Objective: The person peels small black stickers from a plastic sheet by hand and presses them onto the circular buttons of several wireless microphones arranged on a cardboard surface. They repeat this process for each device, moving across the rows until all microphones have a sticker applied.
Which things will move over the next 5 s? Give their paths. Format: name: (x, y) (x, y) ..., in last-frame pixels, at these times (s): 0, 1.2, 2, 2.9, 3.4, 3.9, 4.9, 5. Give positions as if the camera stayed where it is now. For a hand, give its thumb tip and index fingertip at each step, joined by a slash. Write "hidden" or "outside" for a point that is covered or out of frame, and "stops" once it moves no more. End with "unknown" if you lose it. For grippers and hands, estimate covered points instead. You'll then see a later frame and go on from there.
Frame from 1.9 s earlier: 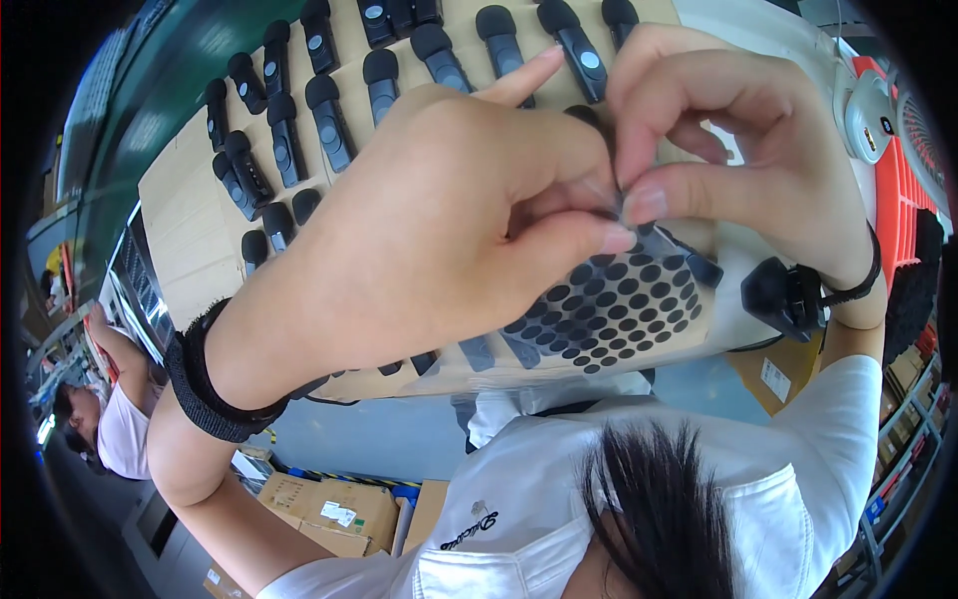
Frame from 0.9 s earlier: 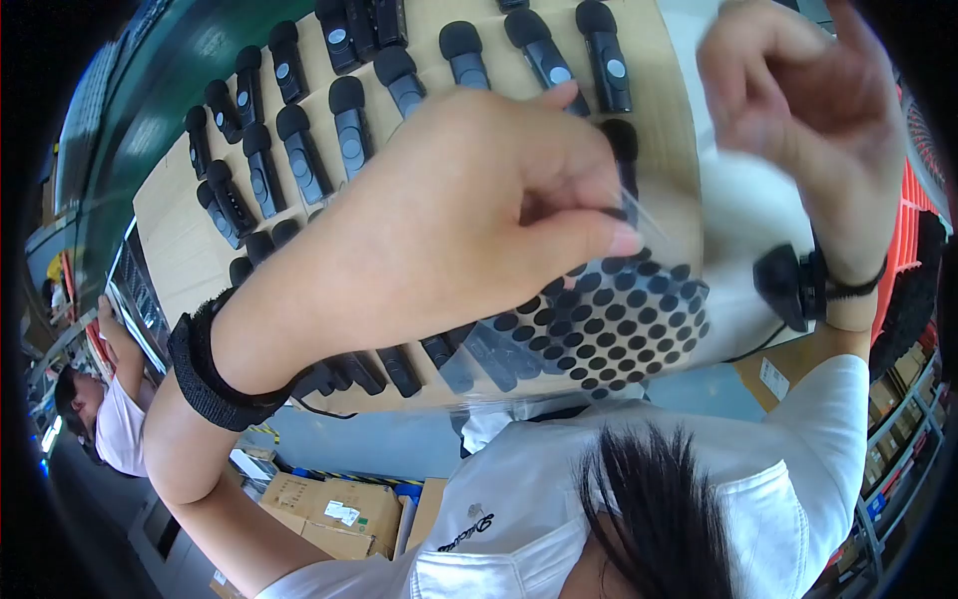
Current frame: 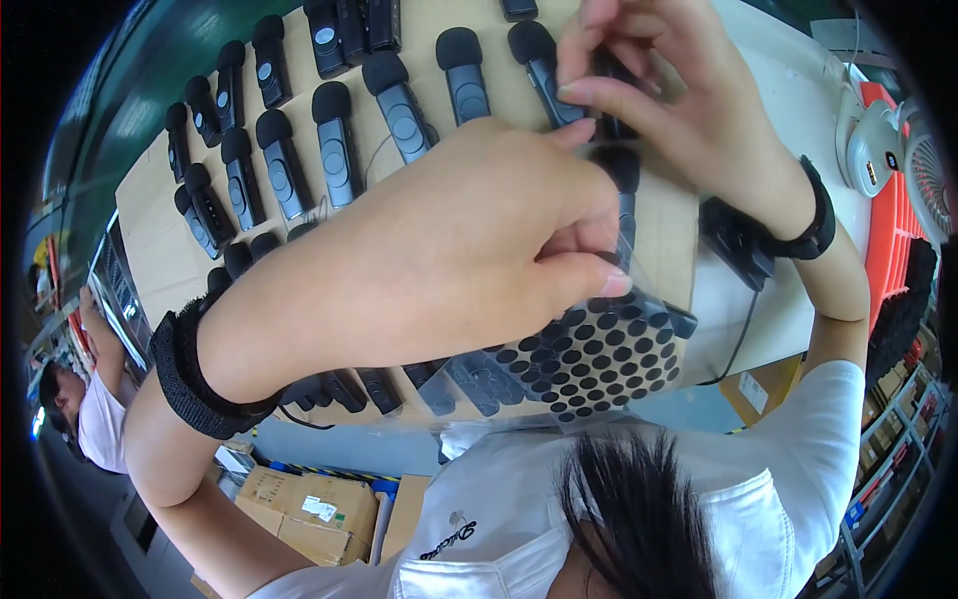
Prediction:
clear plastic sheet of black dot stickers: (576, 356) (553, 337) (539, 253) (638, 309) (647, 311) (645, 212) (596, 208) (601, 212)
small round black sticker: hidden hidden hidden (703, 218) (718, 209) outside outside hidden
left hand: (587, 273)/(565, 266) (594, 245)/(564, 231) (445, 182)/(428, 104) (577, 213)/(552, 210) (605, 215)/(583, 203) (623, 122)/(591, 128) (594, 107)/(563, 100) (596, 113)/(562, 105)
right hand: (580, 99)/(579, 19) (580, 84)/(583, 64) (675, 216)/(664, 141) (725, 243)/(760, 221) (720, 206)/(813, 122) unknown

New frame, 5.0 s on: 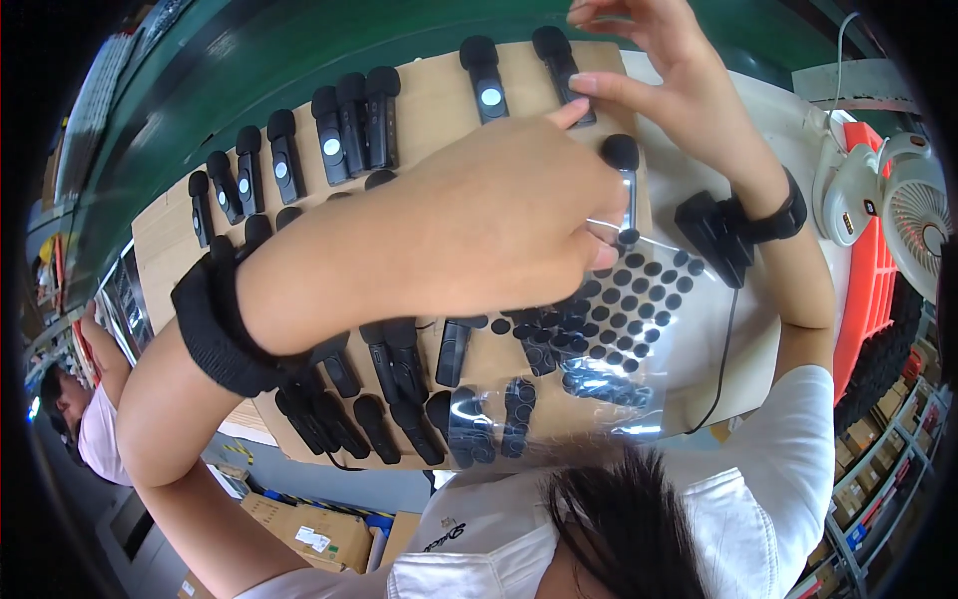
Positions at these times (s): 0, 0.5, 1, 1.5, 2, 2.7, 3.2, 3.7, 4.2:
clear plastic sheet of black dot stickers: (587, 326) (525, 337) (522, 337) (516, 349) (452, 406) (433, 356) (431, 359) (420, 361) (390, 403)
left hand: (589, 239)/(561, 236) (523, 256)/(488, 252) (518, 251)/(491, 253) (516, 270)/(499, 263) (430, 337)/(433, 317) (445, 268)/(417, 275) (440, 267)/(412, 276) (423, 272)/(404, 275) (333, 365)/(330, 363)
right hand: (564, 61)/(580, 3) (515, 97)/(516, 84) (520, 93)/(527, 81) (553, 165)/(548, 118) (489, 344)/(483, 321) (418, 113)/(427, 106) (425, 120)/(431, 113) (388, 103)/(358, 50) (513, 350)/(468, 300)

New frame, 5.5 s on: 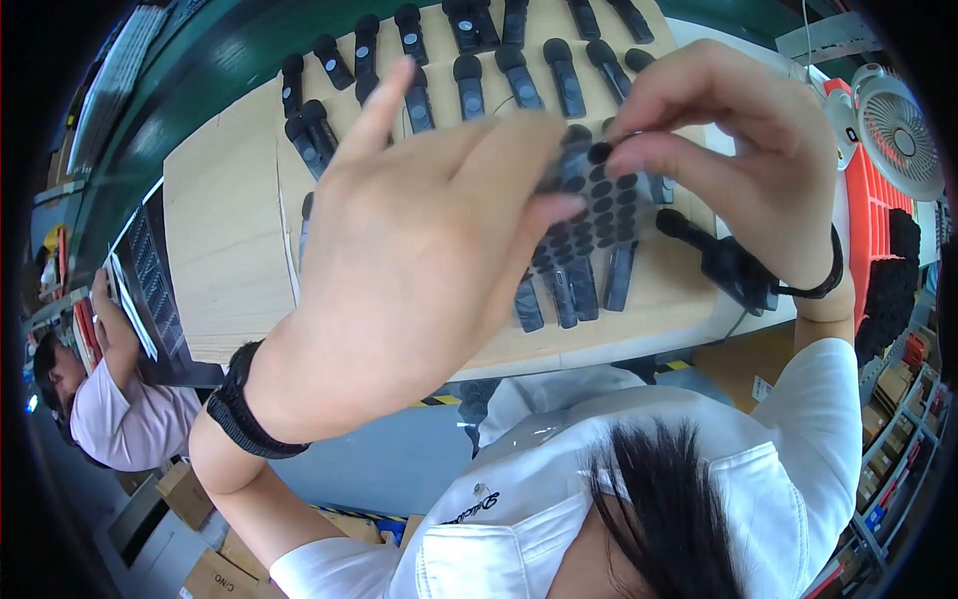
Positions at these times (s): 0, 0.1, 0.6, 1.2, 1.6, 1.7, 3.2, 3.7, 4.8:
clear plastic sheet of black dot stickers: (569, 225) (568, 229) (559, 237) (485, 209) (464, 207) (464, 209) (466, 212) (463, 210) (477, 210)
left hand: (522, 185)/(532, 147) (523, 176)/(531, 164) (523, 159)/(530, 168) (509, 117)/(497, 132) (490, 130)/(474, 137) (492, 130)/(474, 140) (517, 123)/(498, 138) (517, 123)/(491, 138) (440, 180)/(440, 125)
right hand: (632, 152)/(635, 117) (627, 164)/(632, 134) (604, 149)/(598, 87) (538, 5)/outside (481, 33)/outside (469, 29)/outside (507, 33)/(506, 28) (511, 28)/(510, 23) (531, 153)/(480, 77)

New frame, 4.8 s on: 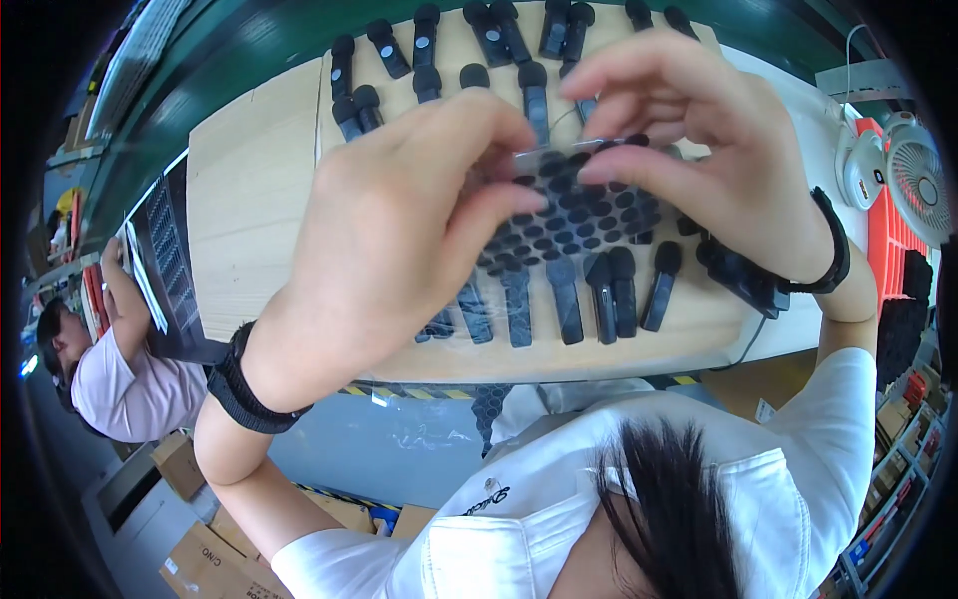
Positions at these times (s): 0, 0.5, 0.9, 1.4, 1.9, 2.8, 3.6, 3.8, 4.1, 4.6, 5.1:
clear plastic sheet of black dot stickers: (546, 225) (535, 248) (537, 248) (553, 264) (589, 303) (507, 219) (509, 195) (508, 196) (512, 192) (500, 192) (469, 189)
small round black sticker: hidden hidden hidden (555, 79) (564, 112) hidden hidden hidden hidden hidden hidden
left hand: (509, 189)/(518, 133) (490, 195)/(500, 185) (493, 203)/(503, 199) (494, 224)/(496, 213) (518, 261)/(525, 244) (486, 155)/(481, 140) (492, 141)/(484, 123) (491, 142)/(483, 125) (488, 141)/(482, 121) (453, 159)/(447, 146) (441, 153)/(427, 147)
right hand: (601, 174)/(566, 92) (621, 175)/(597, 138) (616, 116)/(572, 97) (716, 71)/outside (601, 160)/(530, 13) (549, 22)/(554, 14) (498, 39)/(505, 36) (504, 41)/(510, 36) (498, 40)/(482, 19) (552, 135)/(555, 121) (490, 121)/(461, 89)

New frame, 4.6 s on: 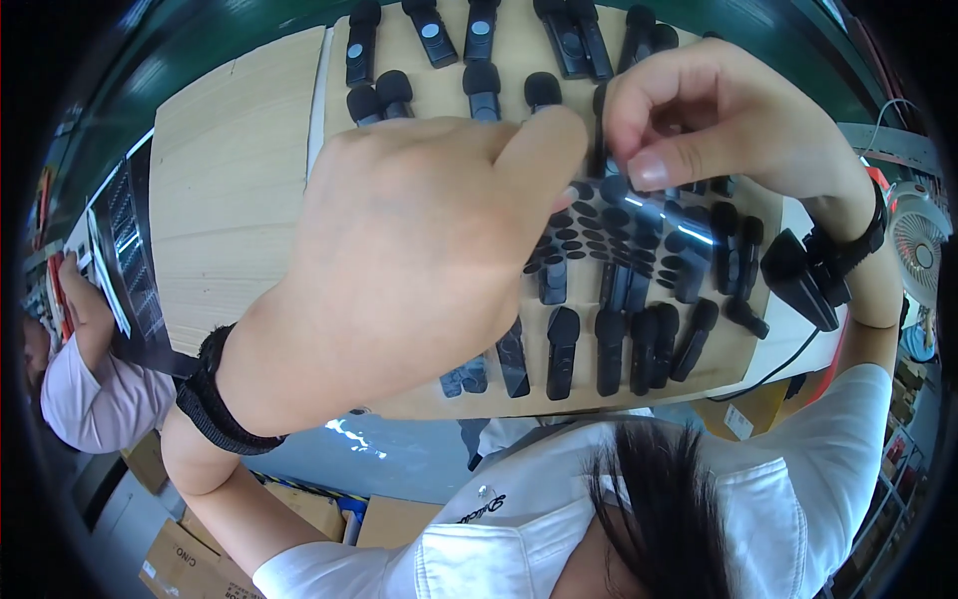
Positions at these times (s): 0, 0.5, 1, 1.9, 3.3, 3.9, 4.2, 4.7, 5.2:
clear plastic sheet of black dot stickers: (576, 247) (546, 243) (481, 240) (476, 244) (480, 250) (462, 256) (429, 227) (429, 223) (440, 221)
left hand: (525, 198)/(526, 184) (509, 186)/(495, 178) (482, 142)/(462, 146) (489, 151)/(474, 154) (488, 158)/(475, 155) (461, 186)/(430, 178) (420, 158)/(383, 159) (426, 154)/(396, 159) (430, 156)/(400, 165)
right hand: (638, 186)/(639, 166) (584, 162)/(553, 110) (436, 10)/outside (441, 6)/outside (534, 120)/(514, 84) (504, 175)/(498, 150) (398, 46)/(401, 40) (379, 41)/(394, 35) (386, 55)/(394, 46)

